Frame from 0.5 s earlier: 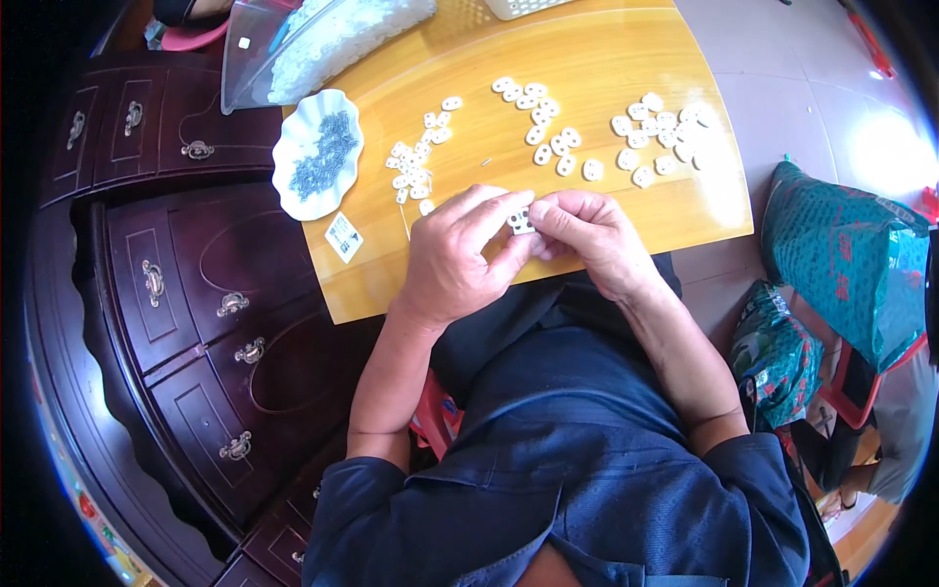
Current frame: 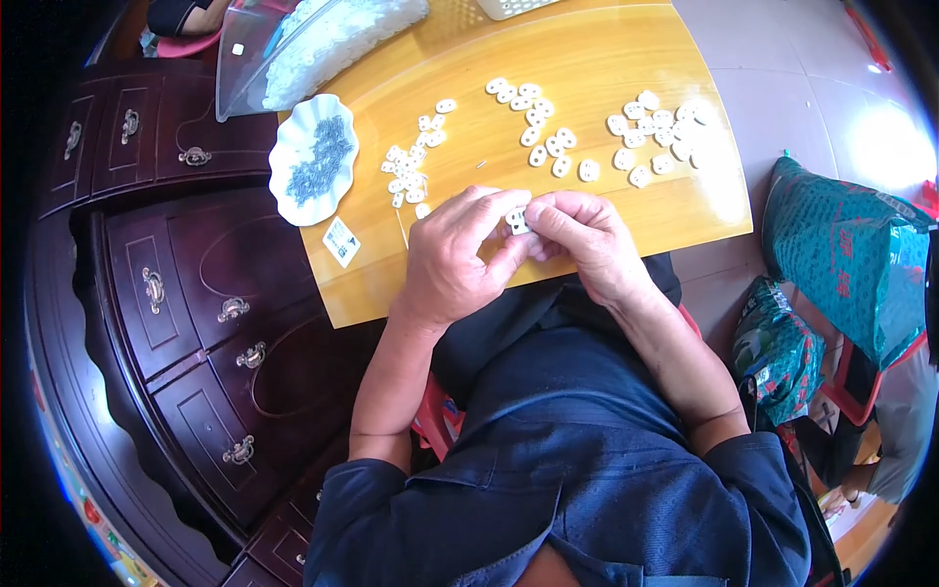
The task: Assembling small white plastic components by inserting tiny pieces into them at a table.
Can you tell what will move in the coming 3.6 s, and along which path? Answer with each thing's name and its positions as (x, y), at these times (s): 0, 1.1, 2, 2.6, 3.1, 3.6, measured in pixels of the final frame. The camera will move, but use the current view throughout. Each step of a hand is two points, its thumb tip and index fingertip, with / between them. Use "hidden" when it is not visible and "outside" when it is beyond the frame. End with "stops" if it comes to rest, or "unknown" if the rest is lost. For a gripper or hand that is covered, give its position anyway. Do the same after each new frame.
small white plastic component: (518, 220) (518, 218) (512, 219) (507, 223) (550, 205) (642, 173)
left hand: (520, 232)/(523, 198) (518, 225)/(521, 195) (514, 227)/(515, 204) (511, 230)/(512, 207) (494, 211)/(490, 181) (483, 169)/(480, 163)
right hand: (533, 207)/(522, 225) (536, 205)/(521, 220) (531, 212)/(516, 229) (525, 213)/(514, 233) (565, 201)/(562, 210) (658, 172)/(667, 179)

